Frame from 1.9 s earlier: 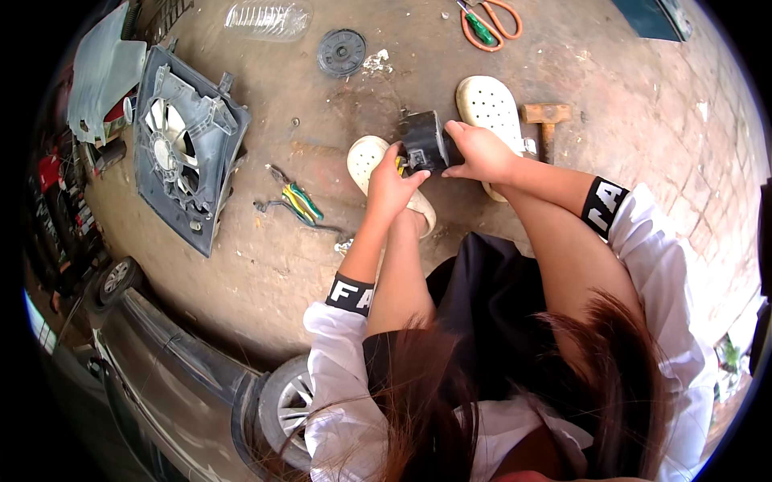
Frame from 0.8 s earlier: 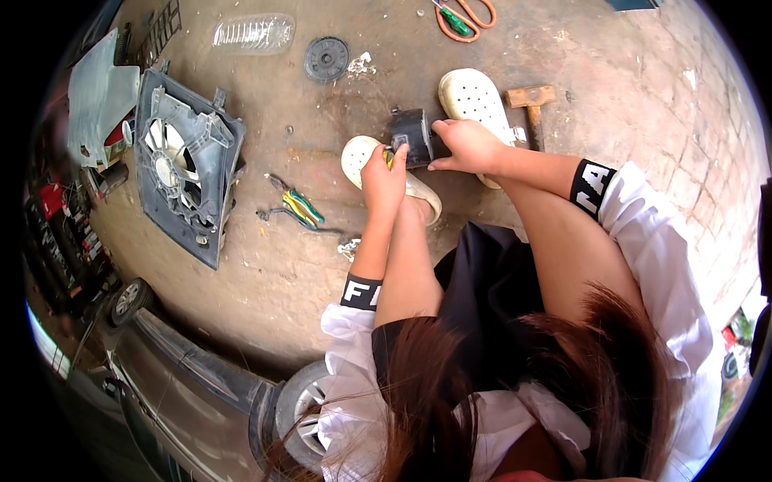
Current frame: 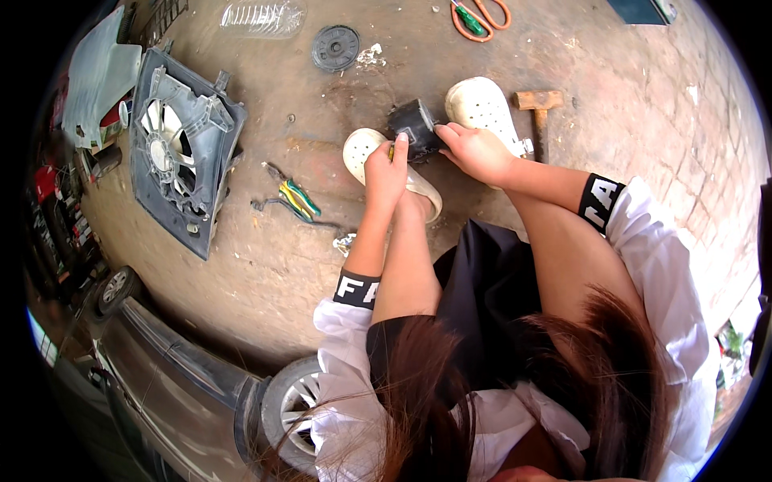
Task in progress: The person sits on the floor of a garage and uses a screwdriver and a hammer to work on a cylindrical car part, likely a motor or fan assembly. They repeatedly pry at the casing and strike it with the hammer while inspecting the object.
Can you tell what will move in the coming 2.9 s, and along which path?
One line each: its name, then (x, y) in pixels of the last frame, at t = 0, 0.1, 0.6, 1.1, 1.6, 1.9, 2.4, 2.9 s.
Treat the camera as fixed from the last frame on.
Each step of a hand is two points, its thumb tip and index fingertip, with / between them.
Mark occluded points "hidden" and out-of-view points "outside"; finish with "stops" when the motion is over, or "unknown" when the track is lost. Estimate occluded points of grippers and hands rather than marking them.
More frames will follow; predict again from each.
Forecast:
yellow and black screwdriver: (392, 152) (393, 151) (329, 175) (348, 154) (465, 153) (442, 130) (460, 130) (464, 132)
left hand: (405, 136)/(403, 153) (406, 135)/(404, 152) (344, 161)/(344, 161) (366, 159)/(344, 138) (488, 185)/(497, 174) (477, 154)/(482, 142) (484, 153)/(495, 140) (489, 153)/(499, 137)
right hand: (447, 153)/(449, 139) (448, 152)/(450, 139) (449, 149)/(463, 134) (539, 119)/(552, 121) (537, 158)/(553, 154) stops

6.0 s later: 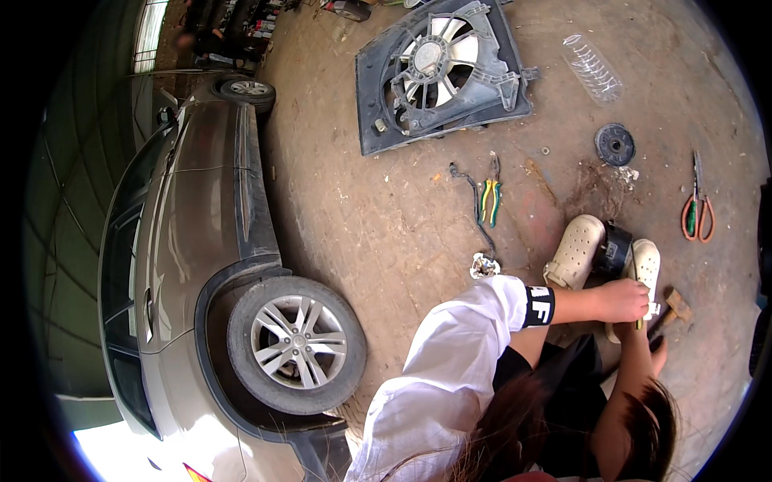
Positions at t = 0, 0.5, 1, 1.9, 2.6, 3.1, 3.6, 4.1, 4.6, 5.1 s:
yellow and black screwdriver: (637, 289) (637, 289) (636, 292) (635, 287) (638, 288) (638, 287) (636, 287) (640, 286) (645, 293) (428, 287)
left hand: (635, 313)/(636, 309) (635, 312)/(635, 309) (633, 312)/(637, 307) (633, 303)/(647, 298) (633, 308)/(648, 304) (635, 308)/(647, 302) (633, 308)/(645, 303) (637, 305)/(647, 300) (641, 305)/(650, 301) (424, 289)/(422, 274)

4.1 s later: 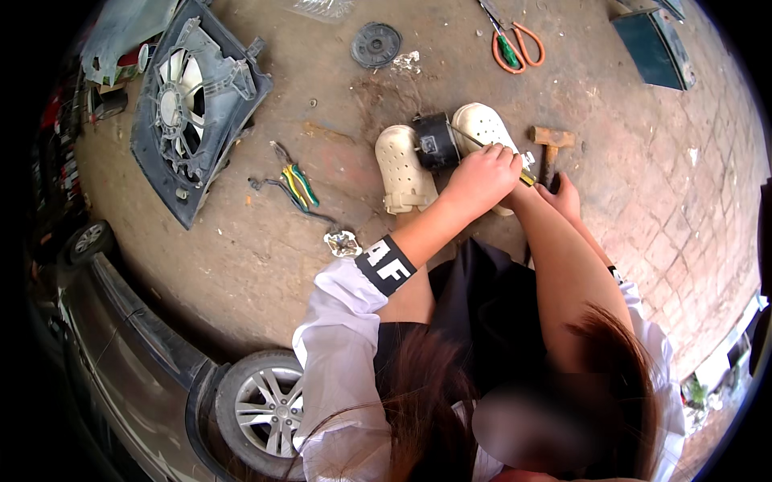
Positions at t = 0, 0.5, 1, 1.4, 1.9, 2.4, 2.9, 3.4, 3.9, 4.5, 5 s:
yellow and black screwdriver: (492, 153) (500, 158) (287, 317) outside (330, 350) (361, 260) (295, 446) (198, 467) (162, 389) (113, 318) (65, 250)
left hand: (504, 172)/(511, 159) (504, 173)/(512, 162) (284, 322)/(275, 311) outside/(246, 481) (328, 356)/(319, 330) (369, 283)/(355, 267) (303, 445)/(280, 434) (189, 464)/(202, 466) (160, 393)/(172, 399) (105, 304)/(112, 308) (64, 251)/(68, 253)
right hand: (537, 186)/(553, 186) (543, 185)/(558, 184) (594, 205)/(599, 203) (616, 96)/(619, 87) outside (256, 70)/(240, 56) unknown

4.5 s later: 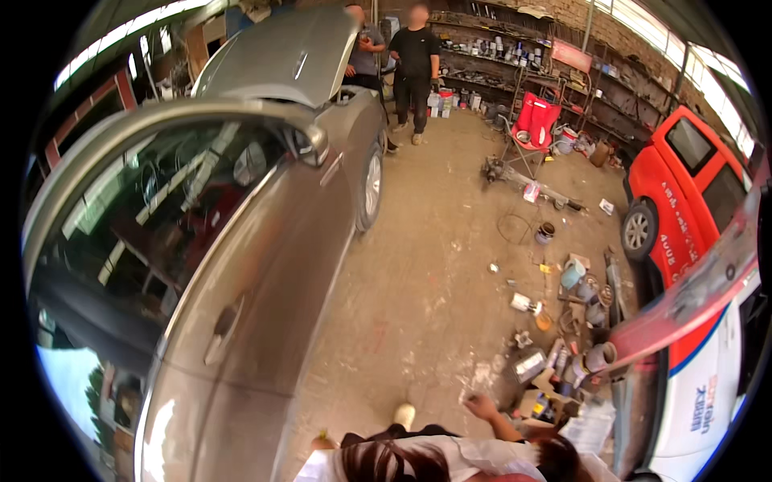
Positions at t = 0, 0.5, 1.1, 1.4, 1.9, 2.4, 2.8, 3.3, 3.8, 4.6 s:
yellow and black screwdriver: (322, 436) (405, 269) (416, 230) (420, 235) (485, 321) (526, 160) (507, 128) (452, 158) (461, 127) (467, 102)
left hand: (336, 421)/(330, 429) (406, 267)/(398, 271) (417, 232)/(409, 238) (433, 227)/(426, 238) (471, 305)/(470, 316) (449, 115)/(434, 120) (461, 99)/(447, 101) (441, 148)/(433, 152) (422, 183)/(417, 187) (469, 102)/(466, 105)
right hand: (464, 402)/(469, 399) (525, 325)/(525, 330) (516, 242)/(518, 246) (525, 244)/(527, 246) (488, 199)/(489, 203) (502, 222)/(503, 224) (512, 214)/(513, 216) (500, 194)/(501, 198) (495, 164)/(493, 165) (490, 125)/(490, 126)

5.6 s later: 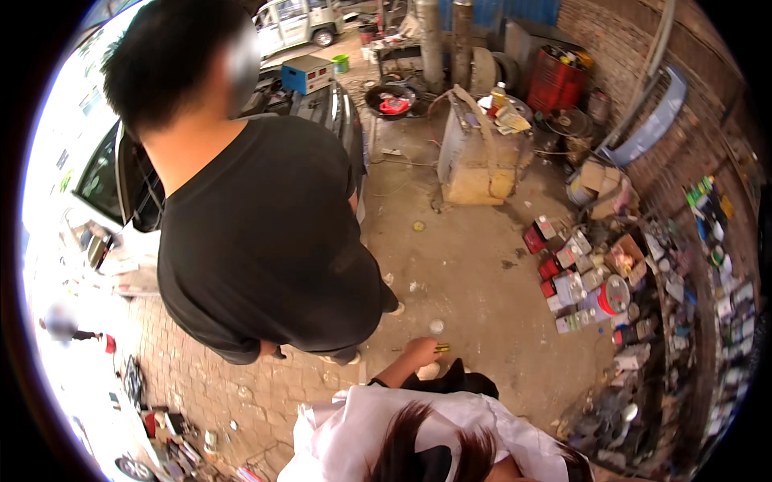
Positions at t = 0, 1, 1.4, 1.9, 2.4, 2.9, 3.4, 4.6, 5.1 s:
yellow and black screwdriver: (440, 348) (390, 468) outside outside outside outside (186, 452) (123, 383) (143, 404)
left hand: (438, 356)/(431, 351) (398, 462)/(403, 469) outside (359, 481)/outside (308, 474)/(317, 475) (248, 479)/outside (183, 445)/(189, 450) (123, 382)/(125, 385) (141, 397)/(145, 403)
right hand: (523, 418)/(523, 422) (410, 345)/(412, 344) (372, 360)/(377, 359) (304, 364)/(308, 360) (125, 418)/(120, 413) (105, 348)/(104, 345) (93, 347)/(91, 342) (104, 338)/(105, 335) (92, 331)/(92, 329)

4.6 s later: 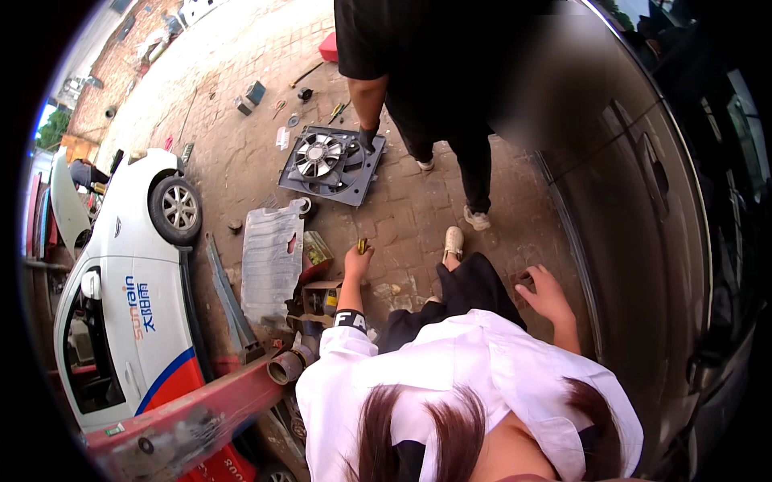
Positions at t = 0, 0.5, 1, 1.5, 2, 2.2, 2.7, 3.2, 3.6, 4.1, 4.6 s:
yellow and black screwdriver: (362, 246) (367, 319) (335, 179) (345, 145) (331, 109) (308, 106) (316, 77) (356, 47) (344, 43) (291, 48) (290, 36)
left hand: (367, 250)/(361, 252) (378, 311)/(375, 323) (344, 172)/(344, 179) (348, 140)/(349, 148) (338, 102)/(339, 104) (312, 101)/(315, 104) (317, 73)/(319, 78) (353, 45)/(358, 46) (344, 39)/(348, 42) (291, 43)/(290, 45) (287, 37)/(286, 37)
right hand: (518, 286)/(523, 275) (445, 113)/(445, 103) (414, 53)/(416, 50) (391, 11)/(392, 10) (334, 17)/(339, 18) (332, 26)/(340, 28) (310, 41)/(316, 38) (309, 36)/(313, 31) (269, 41)/(275, 41) (258, 40)/(263, 42) (280, 36)/(282, 36)

